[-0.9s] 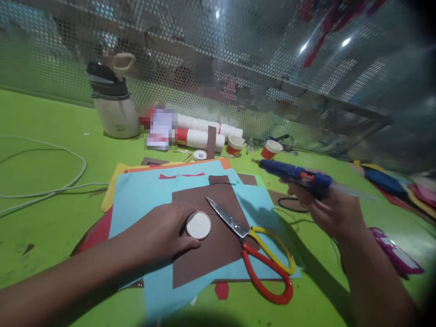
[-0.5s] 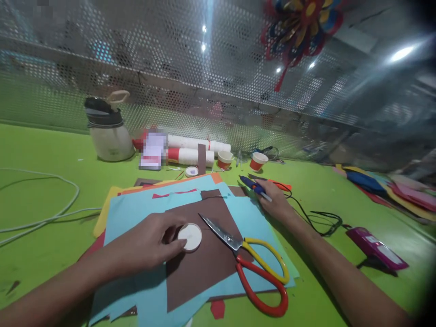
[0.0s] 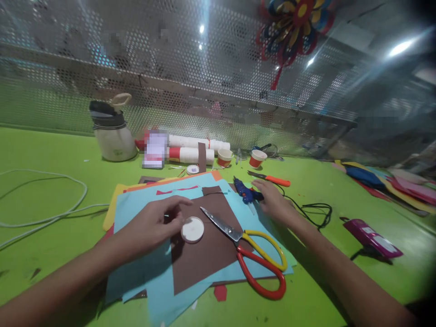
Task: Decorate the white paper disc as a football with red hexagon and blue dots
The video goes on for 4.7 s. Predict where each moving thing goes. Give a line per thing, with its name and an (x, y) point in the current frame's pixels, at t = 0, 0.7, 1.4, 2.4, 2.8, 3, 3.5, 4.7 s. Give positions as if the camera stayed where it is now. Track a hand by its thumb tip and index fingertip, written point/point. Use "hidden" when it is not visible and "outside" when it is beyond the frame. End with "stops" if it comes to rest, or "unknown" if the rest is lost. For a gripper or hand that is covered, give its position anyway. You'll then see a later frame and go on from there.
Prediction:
left hand: (191, 215)/(193, 207) (193, 225)/(194, 226) (191, 248)/(197, 222) (198, 244)/(197, 226) stops
right hand: (256, 195)/(251, 185) (195, 227)/(203, 234) (205, 223)/(206, 230) (200, 226)/(203, 232) (207, 230)/(205, 233) (206, 246)/(198, 240) (192, 271)/(194, 235) (188, 267)/(194, 235)

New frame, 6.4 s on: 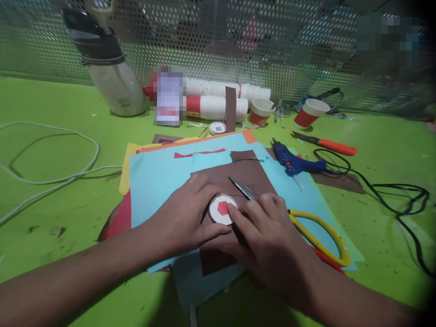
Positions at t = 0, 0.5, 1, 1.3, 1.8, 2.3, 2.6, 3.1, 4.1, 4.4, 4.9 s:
white paper disc: (222, 209) (223, 209) (223, 210) (227, 209) (235, 223) (232, 226) (228, 218) (223, 218) stops
red paper hexagon: (223, 208) (223, 208) (223, 209) (227, 207) (235, 221) (232, 223) (228, 217) stops
left hand: (230, 226)/(219, 205) (230, 225)/(220, 204) (231, 227)/(218, 205) (233, 228)/(230, 197) (245, 251)/(243, 204) (240, 250)/(242, 211) (235, 244)/(234, 206) (233, 239)/(226, 215) (235, 237)/(225, 212) stops
right hand: (225, 236)/(227, 208) (222, 238)/(229, 211) (244, 219)/(237, 215) (248, 218)/(240, 189) (248, 221)/(229, 203) (248, 221)/(231, 205) (252, 217)/(237, 206) (223, 256)/(223, 218) (222, 254)/(223, 219) (220, 259)/(223, 225) (219, 259)/(224, 225)

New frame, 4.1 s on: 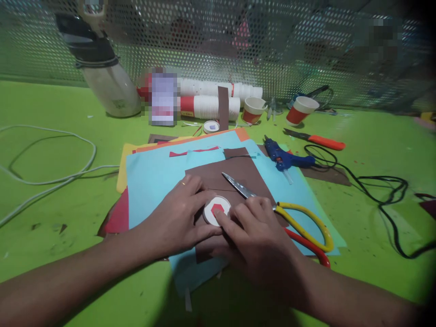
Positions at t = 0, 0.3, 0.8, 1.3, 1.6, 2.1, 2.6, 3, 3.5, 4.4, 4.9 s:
white paper disc: (217, 211) (217, 210) (217, 211) (217, 211) (219, 210) (221, 218) (224, 223) (226, 226) (227, 229) (219, 214) (218, 214)
red paper hexagon: (217, 210) (218, 210) (218, 211) (218, 210) (219, 209) (222, 217) (224, 222) (226, 225) (228, 228) (219, 214) (218, 214)
left hand: (227, 228)/(218, 206) (226, 227)/(217, 206) (226, 226)/(216, 207) (226, 226)/(219, 205) (226, 230)/(224, 198) (225, 233)/(237, 201) (224, 237)/(234, 204) (229, 254)/(235, 207) (229, 251)/(238, 210) (229, 234)/(210, 211) (230, 233)/(210, 210)
right hand: (214, 243)/(216, 213) (212, 248)/(216, 218) (212, 248)/(218, 218) (214, 244)/(216, 214) (242, 221)/(240, 209) (250, 214)/(244, 195) (241, 218)/(236, 189) (240, 214)/(234, 192) (238, 211)/(231, 195) (217, 253)/(217, 219) (217, 248)/(219, 220)

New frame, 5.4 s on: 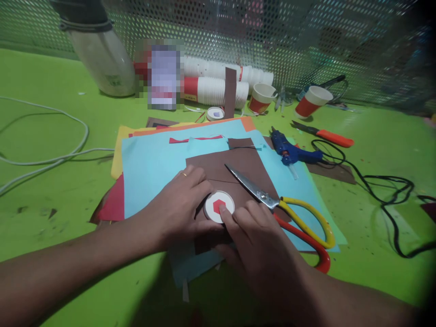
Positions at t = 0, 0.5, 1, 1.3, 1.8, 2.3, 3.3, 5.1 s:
white paper disc: (219, 206) (220, 206) (234, 224) (238, 234) (235, 229) (235, 232) (212, 208) (214, 198)
red paper hexagon: (219, 206) (220, 206) (233, 223) (237, 234) (235, 228) (235, 231) (212, 207) (214, 198)
translucent white pen: (282, 99) (282, 99) (282, 99) (282, 99) (282, 99) (282, 99) hidden outside
left hand: (232, 225)/(208, 203) (228, 224)/(215, 199) (236, 243)/(244, 204) (241, 255)/(252, 217) (239, 252)/(248, 210) (238, 251)/(247, 213) (211, 232)/(218, 196) (219, 223)/(220, 191)
right hand: (216, 238)/(219, 213) (231, 232)/(231, 200) (238, 220)/(238, 175) (236, 232)/(236, 176) (231, 229)/(230, 181) (232, 230)/(227, 185) (342, 146)/(336, 176) outside/(375, 10)

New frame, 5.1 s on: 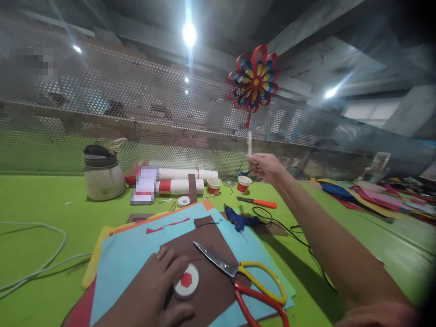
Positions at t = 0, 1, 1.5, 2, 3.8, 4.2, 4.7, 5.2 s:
white paper disc: (186, 281) (184, 290) (185, 290) (185, 291) (192, 280) (185, 293) stops
red paper hexagon: (186, 281) (182, 288) (183, 289) (183, 289) hidden (183, 292) stops
translucent white pen: (249, 146) (245, 195) (226, 191) (237, 184) (226, 189) (218, 194) (230, 209) (224, 236)
thin clear plastic sleeve: hidden hidden hidden (227, 172) (199, 188) (190, 194) (189, 203) (165, 235)
left hand: (191, 311)/(191, 271) (171, 313)/(201, 271) (188, 301)/(197, 267) (187, 314)/(198, 269) (191, 288)/(197, 272) (189, 299)/(198, 270) (178, 267)/(180, 250) (168, 238)/(167, 233)
right hand: (244, 159)/(242, 160) (238, 192)/(240, 187) (225, 185)/(227, 182) (228, 179)/(228, 176) (213, 186)/(212, 186) (206, 187)/(204, 187) (207, 205)/(212, 197) (197, 233)/(203, 225)

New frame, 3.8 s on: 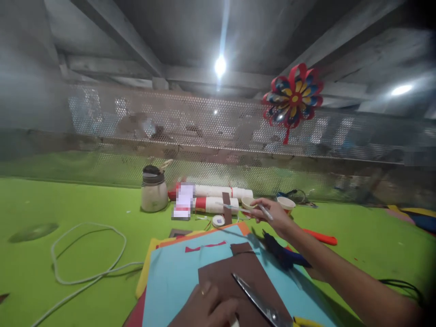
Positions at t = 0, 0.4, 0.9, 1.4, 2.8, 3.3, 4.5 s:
white paper disc: (234, 322) outside stops
translucent white pen: (265, 213) (256, 217) (277, 241) (277, 277) (301, 311) outside outside
thin clear plastic sleeve: (235, 208) (226, 214) (230, 227) (211, 262) (240, 290) (230, 321) outside
left hand: outside/(238, 312) outside/(242, 311) (222, 302)/(223, 281) (215, 267)/(210, 258) (222, 278)/(219, 313) (237, 300)/outside outside
right hand: (251, 207)/(249, 207) (243, 208)/(240, 208) (250, 233)/(254, 222) (244, 266)/(248, 256) (263, 280)/(263, 277) outside outside

